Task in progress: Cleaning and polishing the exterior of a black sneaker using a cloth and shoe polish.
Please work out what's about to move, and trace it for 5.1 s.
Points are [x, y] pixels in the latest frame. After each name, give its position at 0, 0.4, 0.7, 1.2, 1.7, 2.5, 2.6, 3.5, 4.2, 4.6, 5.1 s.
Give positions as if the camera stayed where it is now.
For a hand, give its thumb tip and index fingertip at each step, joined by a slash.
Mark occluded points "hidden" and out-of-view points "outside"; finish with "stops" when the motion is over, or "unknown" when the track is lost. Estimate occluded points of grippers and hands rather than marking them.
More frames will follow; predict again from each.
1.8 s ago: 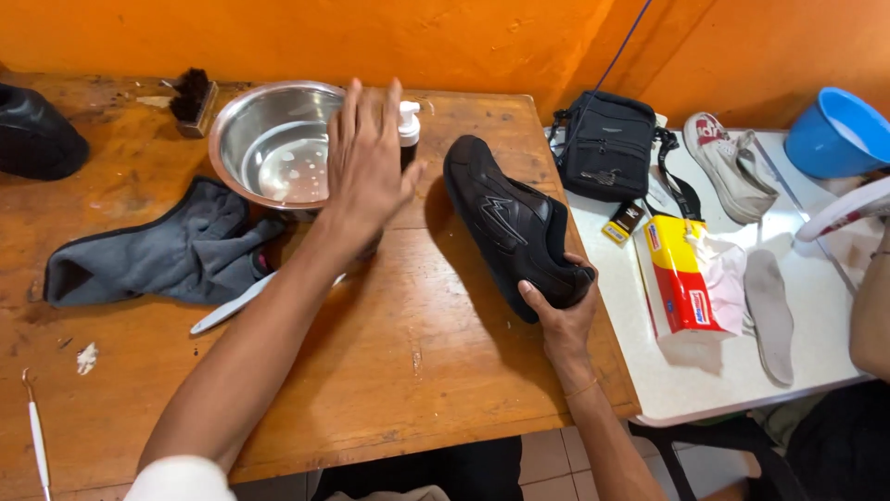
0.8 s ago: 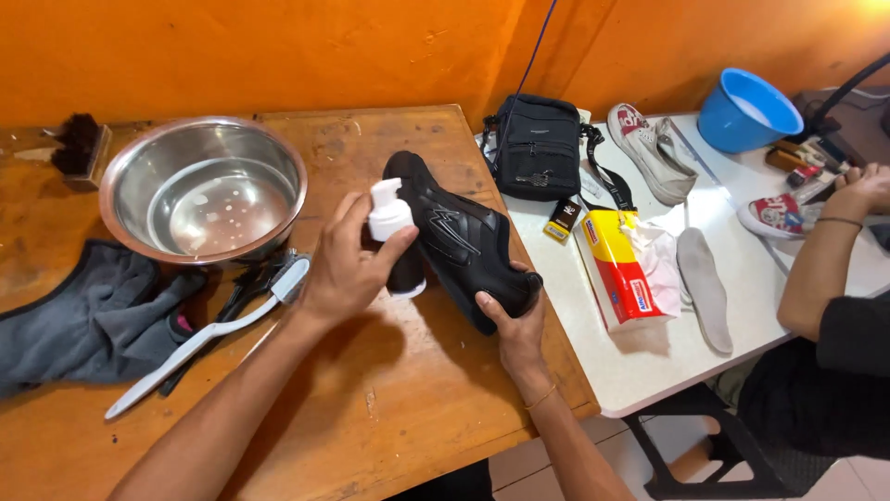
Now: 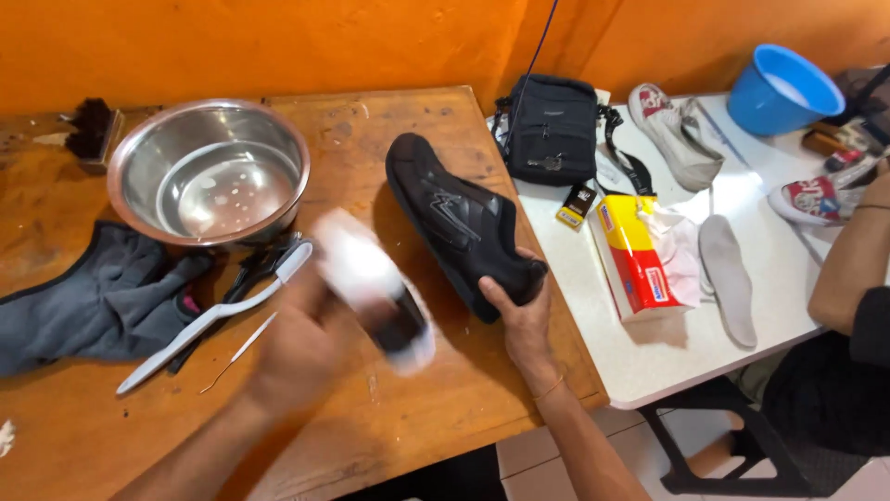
foam pump bottle: [375, 292] [423, 310] [425, 295] [430, 291] [425, 289] [388, 208] [386, 199] [378, 208] stops
small black brush: [209, 324] [209, 324] [209, 324] [209, 324] [209, 324] [209, 324] [209, 324] [234, 286] [194, 200] [198, 180] [173, 214]
left hand: [383, 302]/[372, 258] [432, 283]/[417, 253] [444, 295]/[440, 227] [438, 305]/[449, 253] [428, 303]/[445, 254] [404, 212]/[379, 178] [402, 202]/[374, 169] [241, 282]/[234, 299] [215, 201]/[224, 201] [218, 182]/[232, 190] [208, 216]/[212, 226]
right hand: [485, 282]/[515, 253] [493, 274]/[519, 250] [491, 271]/[518, 247] [476, 280]/[498, 287] [473, 279]/[495, 286] [480, 281]/[499, 279] [485, 268]/[503, 274] [490, 281]/[504, 275] [489, 284]/[506, 271] stops

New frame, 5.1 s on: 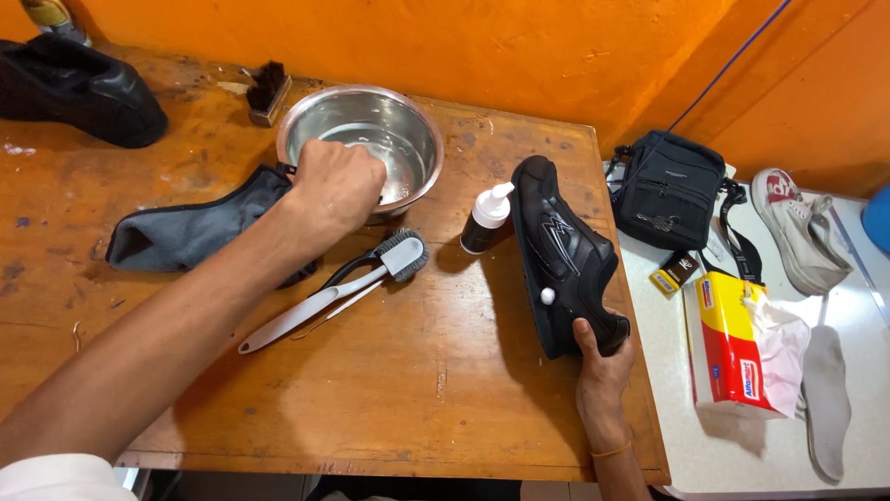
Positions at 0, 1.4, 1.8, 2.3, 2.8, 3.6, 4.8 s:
black sneaker with white logo: [565, 256] [566, 258] [589, 273] [578, 272] [574, 272] [576, 275] [569, 272]
small black brush: [327, 178] [340, 185] [507, 303] [500, 304] [493, 304] [495, 287] [515, 317]
left hand: [348, 188]/[349, 197] [338, 197]/[353, 173] [527, 307]/[547, 305] [524, 321]/[545, 319] [509, 323]/[551, 312] [522, 296]/[543, 294] [542, 324]/[566, 324]
right hand: [580, 321]/[593, 313] [585, 321]/[602, 309] [625, 317]/[626, 320] [601, 330]/[611, 330] [602, 341]/[612, 336] [603, 349]/[613, 342] [592, 347]/[610, 336]

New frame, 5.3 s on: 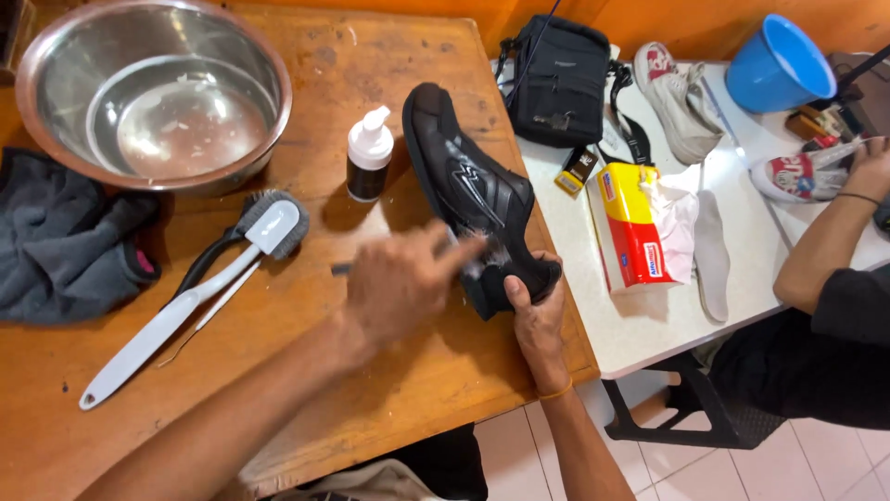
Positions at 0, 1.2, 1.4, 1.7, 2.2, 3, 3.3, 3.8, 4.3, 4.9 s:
small black brush: [417, 257] [376, 247] [376, 246] [381, 266] [387, 286] [406, 303] [387, 274] [379, 256] [128, 235] [302, 248]
gray and pink cloth: [67, 244] [67, 244] [67, 244] [67, 244] [67, 244] [67, 244] [67, 244] [67, 244] outside [161, 334]
left hand: [451, 249]/[483, 241] [417, 252]/[435, 237] [418, 241]/[435, 229] [415, 273]/[444, 247] [415, 293]/[454, 269] [437, 315]/[468, 303] [427, 293]/[447, 274] [418, 265]/[438, 253] [185, 234]/[131, 179] unknown

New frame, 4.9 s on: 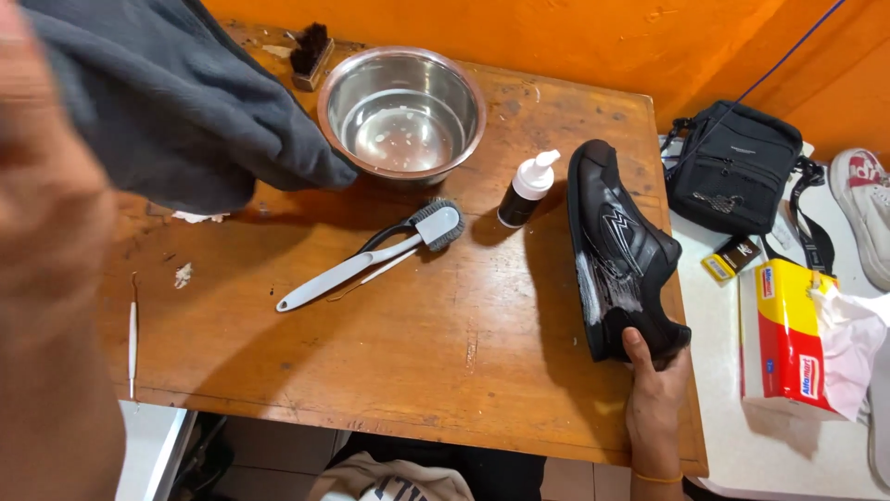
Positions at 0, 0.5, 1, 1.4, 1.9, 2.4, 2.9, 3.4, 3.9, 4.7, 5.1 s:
small black brush: [462, 241] [578, 285] [575, 286] [575, 317] [561, 230] [576, 295] [576, 356] [534, 248] [534, 228] [586, 295] [580, 335]
gray and pink cloth: [342, 275] [452, 360] [453, 346] [452, 350] [453, 340] [452, 345] [432, 349] [462, 342] [464, 343] [452, 342] [433, 339]

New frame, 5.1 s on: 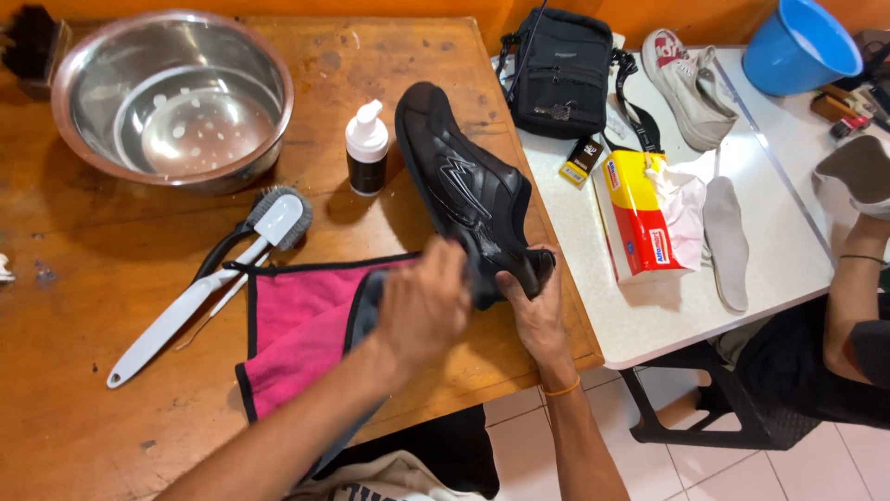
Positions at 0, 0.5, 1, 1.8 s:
small black brush: [459, 283] [442, 245] [488, 294] [516, 286]
gray and pink cloth: [317, 341] [342, 350] [333, 333] [344, 338]
left hand: [463, 277]/[458, 262] [439, 227]/[434, 219] [474, 250]/[478, 237] [473, 242]/[494, 236]

